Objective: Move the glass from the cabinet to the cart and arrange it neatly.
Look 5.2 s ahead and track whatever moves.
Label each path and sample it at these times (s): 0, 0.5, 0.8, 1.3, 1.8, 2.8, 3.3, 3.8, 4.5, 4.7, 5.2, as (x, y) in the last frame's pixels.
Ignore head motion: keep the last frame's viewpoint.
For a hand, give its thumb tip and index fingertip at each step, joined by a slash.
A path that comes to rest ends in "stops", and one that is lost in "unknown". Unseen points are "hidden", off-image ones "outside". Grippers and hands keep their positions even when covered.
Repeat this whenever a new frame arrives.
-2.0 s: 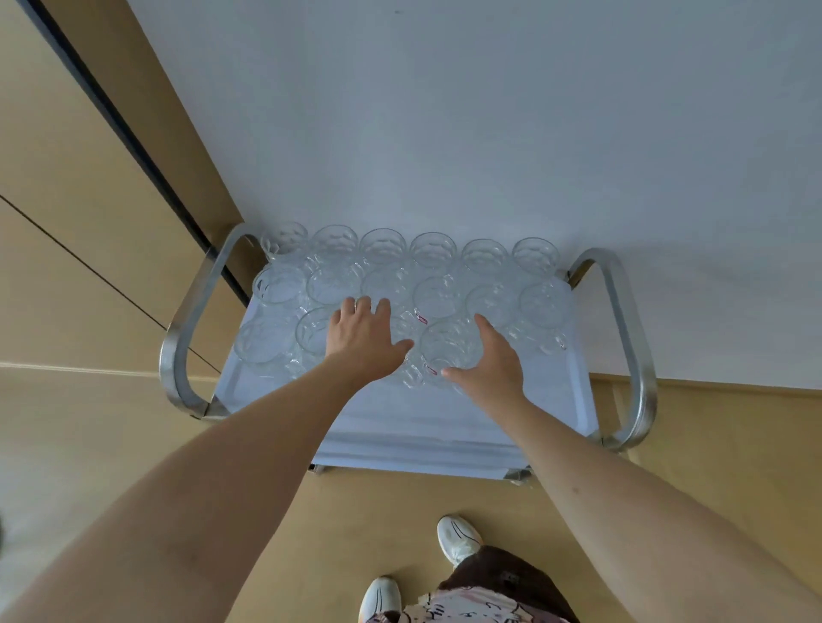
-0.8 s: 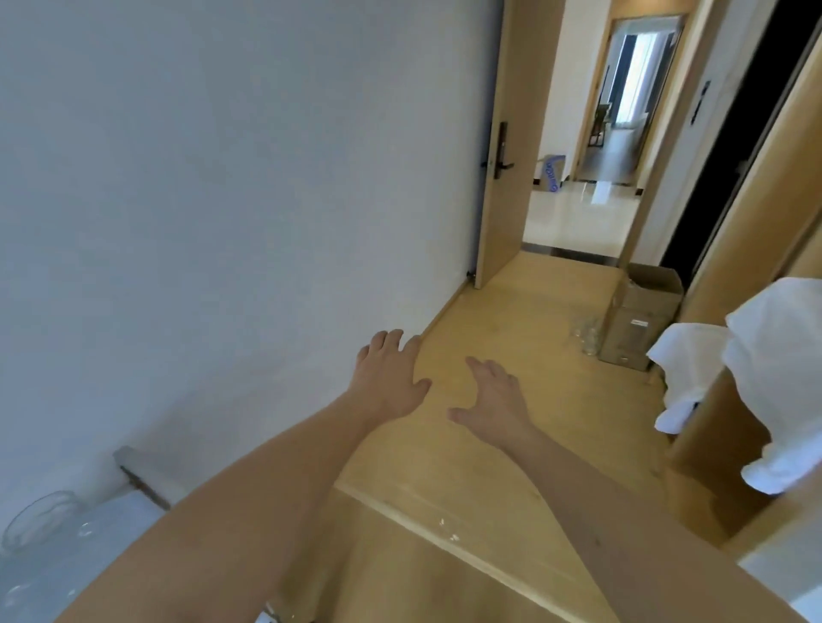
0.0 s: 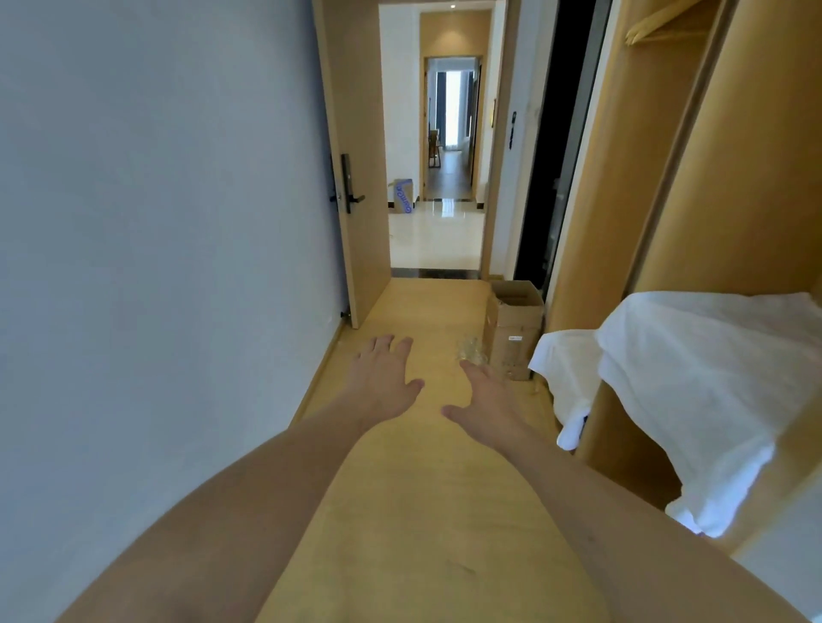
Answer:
left hand: (423, 376)/(407, 334) (402, 324)/(395, 297) (419, 304)/(411, 282) (443, 276)/(436, 262) (442, 258)/(438, 247) (443, 243)/(440, 239) (453, 251)/(454, 249) (451, 268)/(454, 268) (458, 325)/(463, 323) (461, 332)/(467, 327) (462, 341)/(475, 332)
right hand: (440, 405)/(463, 358) (418, 348)/(443, 322) (429, 326)/(451, 306) (455, 291)/(469, 280) (449, 275)/(459, 270) (447, 255)/(458, 255) (457, 258)/(467, 261) (447, 278)/(459, 285) (455, 334)/(465, 341) (455, 343)/(463, 351) (457, 350)/(458, 350)

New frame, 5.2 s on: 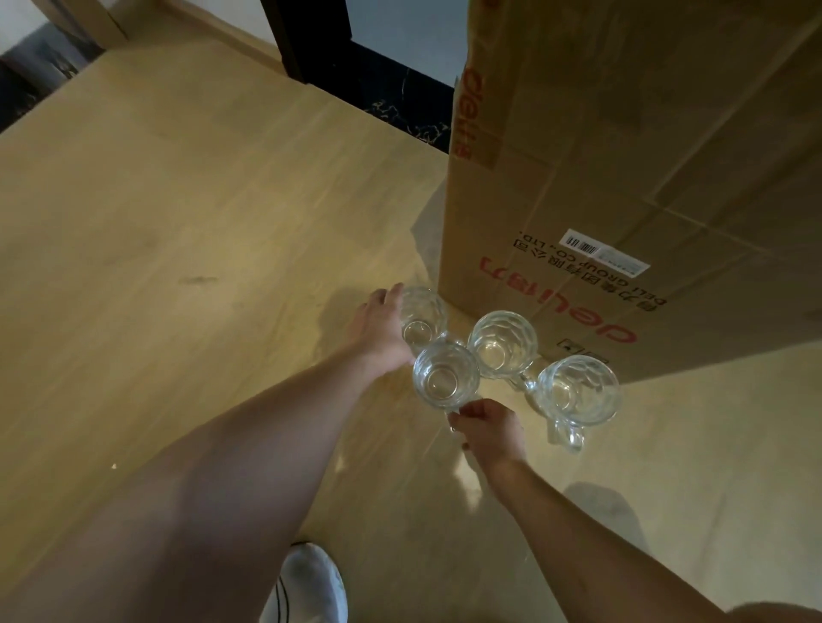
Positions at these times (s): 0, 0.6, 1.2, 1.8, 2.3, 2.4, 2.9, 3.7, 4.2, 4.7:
dimpled glass mug: (420, 317) (418, 315) (367, 326) hidden hidden hidden hidden hidden hidden hidden
left hand: (411, 361)/(397, 283) (422, 355)/(402, 284) (385, 356)/(334, 308) unknown
right hand: (451, 417)/(457, 418) (440, 429)/(441, 428) (442, 417)/(458, 425) unknown

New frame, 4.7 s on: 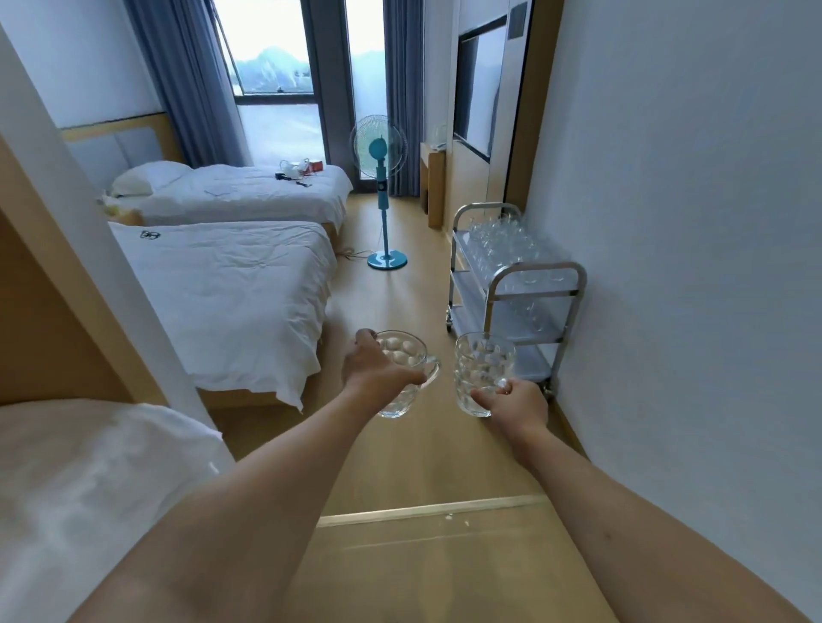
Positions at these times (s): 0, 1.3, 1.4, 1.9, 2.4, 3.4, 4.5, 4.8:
dimpled glass mug: (399, 371) (408, 245) (409, 240) (433, 236) (466, 241) (492, 261) (505, 261) (504, 261)
dimpled glass mug: (484, 372) (447, 243) (446, 240) (465, 234) (489, 241) (505, 255) (510, 267) (509, 266)
left hand: (427, 372)/(380, 340) (419, 239)/(403, 228) (420, 235)/(405, 225) (437, 232)/(430, 221) (464, 239)/(470, 224) (477, 252)/(503, 248) (495, 250)/(516, 249) (493, 251)/(515, 249)
right hand: (471, 391)/(483, 402) (441, 253)/(448, 255) (440, 249)/(445, 253) (459, 244)/(462, 246) (482, 250)/(484, 250) (493, 263)/(490, 262) (494, 270)/(496, 274) (497, 266)/(497, 276)

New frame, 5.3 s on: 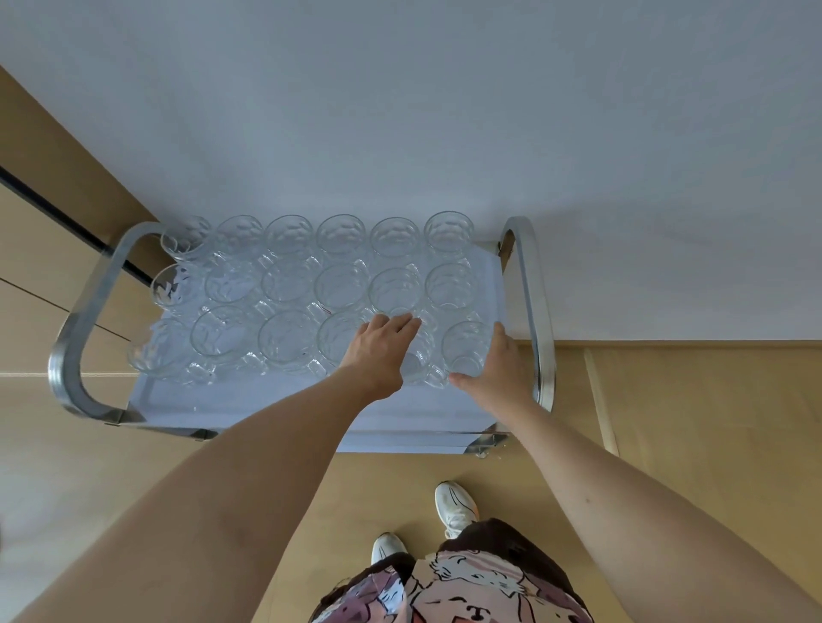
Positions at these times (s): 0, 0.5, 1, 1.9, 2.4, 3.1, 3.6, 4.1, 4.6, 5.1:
dimpled glass mug: (467, 349) (462, 343) (463, 343) (458, 344) (462, 373) hidden hidden hidden hidden hidden
left hand: (392, 367)/(416, 313) (395, 385)/(390, 310) (356, 360)/(349, 363) (377, 342)/(367, 311) (468, 326)/(460, 272) outside outside outside outside outside
right hand: (447, 373)/(497, 322) (446, 369)/(479, 316) (444, 368)/(482, 317) (439, 351)/(478, 302) (513, 357)/(561, 307) outside outside outside outside outside

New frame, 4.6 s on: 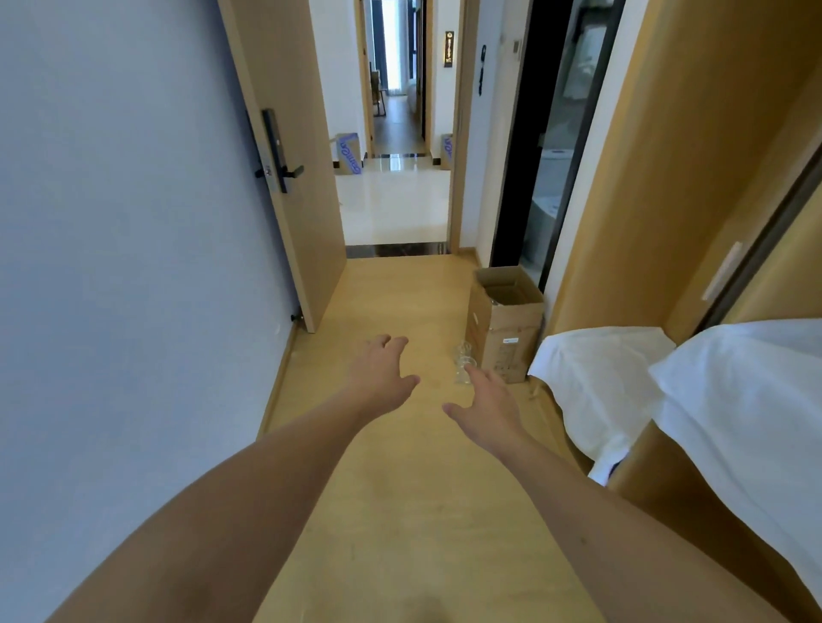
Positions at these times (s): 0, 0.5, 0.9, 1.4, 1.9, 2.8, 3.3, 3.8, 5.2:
dimpled glass mug: (464, 356) (464, 356) (464, 356) (464, 356) (464, 356) (464, 356) (464, 356) (465, 359) (462, 299)
dimpled glass mug: (464, 372) (464, 372) (464, 372) (464, 372) (464, 372) (464, 372) (469, 373) (470, 376) (471, 313)
left hand: (417, 371)/(401, 334) (442, 323)/(432, 300) (424, 286)/(418, 271) (433, 269)/(430, 261) (444, 267)/(442, 264) (441, 325)/(443, 322) (458, 357)/(455, 357) (461, 359)/(460, 357) (459, 276)/(457, 277)
right hand: (443, 400)/(467, 363) (457, 340)/(474, 322) (438, 298)/(455, 289) (446, 281)/(460, 280) (452, 276)/(467, 280) (443, 332)/(456, 341) (453, 364)/(455, 368) (455, 370)/(454, 369) (465, 298)/(464, 301)

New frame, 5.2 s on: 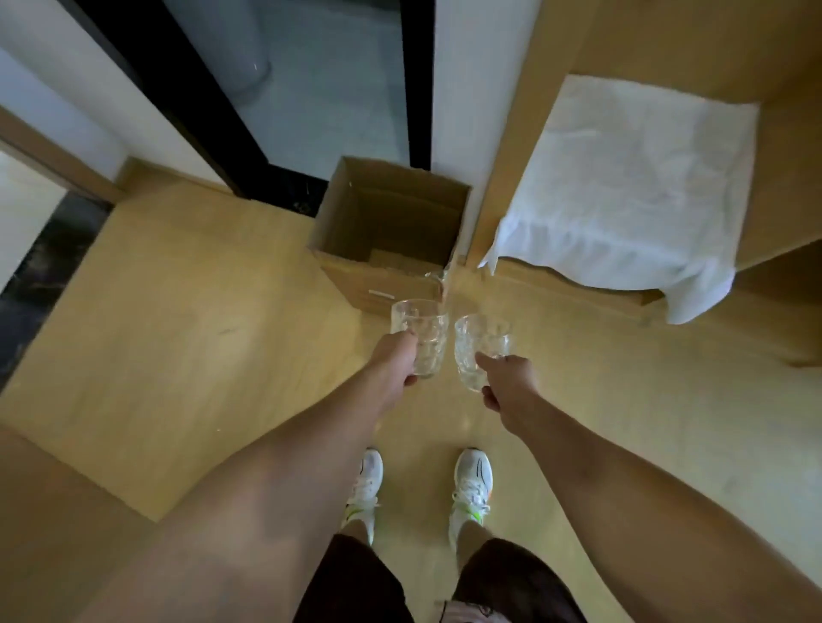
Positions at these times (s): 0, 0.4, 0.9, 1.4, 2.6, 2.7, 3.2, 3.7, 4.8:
dimpled glass mug: (420, 335) (573, 215) outside hidden hidden hidden hidden hidden hidden
dimpled glass mug: (482, 349) (679, 285) outside hidden hidden hidden hidden hidden hidden
left hand: (408, 333)/(419, 346) (607, 218)/(562, 222) outside unknown
right hand: (476, 356)/(487, 366) (663, 299)/(675, 325) outside unknown

